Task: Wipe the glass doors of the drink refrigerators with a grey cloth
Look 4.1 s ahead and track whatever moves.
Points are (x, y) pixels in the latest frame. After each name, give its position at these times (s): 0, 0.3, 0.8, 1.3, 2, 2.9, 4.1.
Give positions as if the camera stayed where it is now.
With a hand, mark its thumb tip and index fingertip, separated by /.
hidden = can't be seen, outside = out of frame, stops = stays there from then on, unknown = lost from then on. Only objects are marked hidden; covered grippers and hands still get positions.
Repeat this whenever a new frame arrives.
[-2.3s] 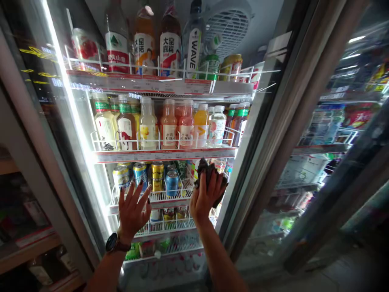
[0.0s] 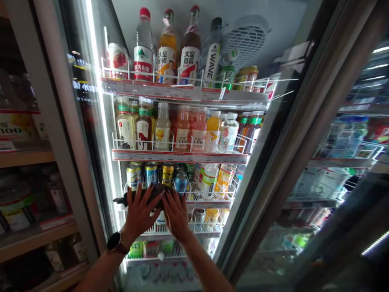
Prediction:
dark grey cloth: (149, 196) (147, 194) (143, 189) (146, 183) (157, 212) (158, 182) (147, 208)
left hand: (160, 207)/(163, 193) (166, 199)/(171, 183) (156, 193)/(165, 180) (160, 188)/(168, 174) (169, 213)/(182, 207) (166, 184)/(185, 177) (157, 209)/(172, 202)
right hand: (166, 209)/(162, 196) (170, 199)/(173, 181) (209, 193)/(207, 182) (210, 194)/(208, 182) (210, 196)/(206, 184) (200, 198)/(205, 185) (202, 198)/(205, 186)

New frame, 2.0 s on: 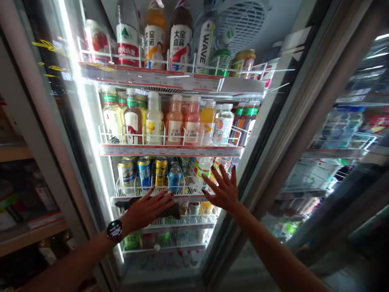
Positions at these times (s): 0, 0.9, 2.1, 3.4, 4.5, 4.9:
dark grey cloth: (149, 208) (148, 178) (138, 203) (145, 216) (161, 218) (152, 187)
left hand: (161, 208)/(174, 201) (157, 180)/(175, 172) (149, 204)/(163, 197) (155, 218)/(170, 214) (169, 221)/(183, 220) (162, 189)/(175, 178)
right hand: (202, 189)/(199, 178) (193, 192)/(197, 180) (195, 192)/(197, 181) (195, 191)/(197, 180) stops

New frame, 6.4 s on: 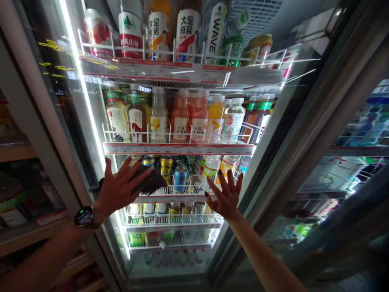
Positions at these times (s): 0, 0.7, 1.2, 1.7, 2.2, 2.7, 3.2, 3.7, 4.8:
dark grey cloth: (131, 182) (157, 195) (157, 169) (158, 171) (154, 189) (138, 190) (136, 206) (149, 213) (190, 170)
left hand: (141, 185)/(151, 171) (167, 196)/(179, 185) (171, 175)/(179, 156) (169, 178)/(181, 164) (164, 194)/(181, 188) (145, 192)/(160, 181) (142, 208)/(159, 202) (156, 213)/(172, 209) (181, 177)/(190, 153)
right hand: (206, 191)/(206, 180) (197, 206)/(201, 196) (198, 207)/(201, 196) (198, 207)/(201, 197) (199, 207)/(203, 196) (199, 208)/(203, 197) (199, 208)/(204, 197) (199, 208)/(203, 197) (186, 186)/(175, 180)

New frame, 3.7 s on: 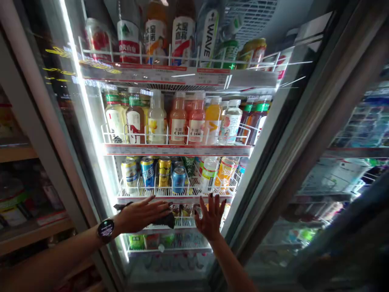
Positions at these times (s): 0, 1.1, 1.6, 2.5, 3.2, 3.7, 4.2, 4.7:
dark grey cloth: (146, 214) (186, 171) (162, 171) (143, 140) (196, 127) (237, 127) (205, 120) (191, 174)
left hand: (154, 214)/(169, 210) (176, 178)/(184, 153) (131, 142)/(138, 121) (122, 164)/(124, 148) (124, 168)/(125, 152) (126, 169)/(127, 154) (130, 173)/(130, 157) (144, 204)/(151, 197)
right hand: (197, 210)/(200, 198) (183, 186)/(171, 181) (168, 177)/(170, 176) (144, 153)/(124, 138) (189, 134)/(172, 116) (230, 136)/(229, 111) (200, 131)/(192, 101) (189, 181)/(177, 169)

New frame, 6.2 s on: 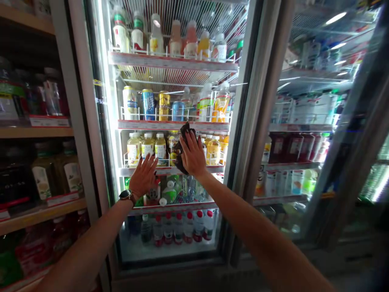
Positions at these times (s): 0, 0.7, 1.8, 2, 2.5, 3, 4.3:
dark grey cloth: (185, 148) (179, 177) (193, 149) (176, 189) (183, 164) (195, 141) (212, 149)
left hand: (152, 173)/(158, 159) (154, 173)/(158, 159) (158, 182)/(166, 172) (156, 182)/(165, 172) (155, 184)/(164, 175) (155, 184)/(165, 178) (154, 188)/(164, 181)
right hand: (183, 153)/(178, 137) (178, 182)/(168, 172) (189, 154)/(185, 139) (177, 197)/(166, 191) (181, 171)/(175, 158) (192, 147)/(187, 131) (209, 155)/(208, 139)

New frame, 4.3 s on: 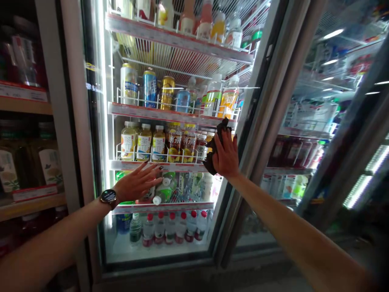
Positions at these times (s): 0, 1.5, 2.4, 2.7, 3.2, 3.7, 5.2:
dark grey cloth: (218, 147) (152, 186) (148, 149) (159, 176) (161, 142) (188, 137) (152, 178)
left hand: (149, 186)/(162, 179) (129, 178)/(139, 167) (159, 159)/(162, 135) (163, 199)/(172, 178) (167, 157)/(178, 137) (189, 151)/(204, 137) (151, 191)/(164, 178)
right hand: (214, 153)/(216, 135) (155, 195)/(137, 188) (183, 175)/(181, 155) (191, 175)/(190, 157) (200, 174)/(193, 161) (212, 164)/(221, 146) (177, 186)/(179, 169)

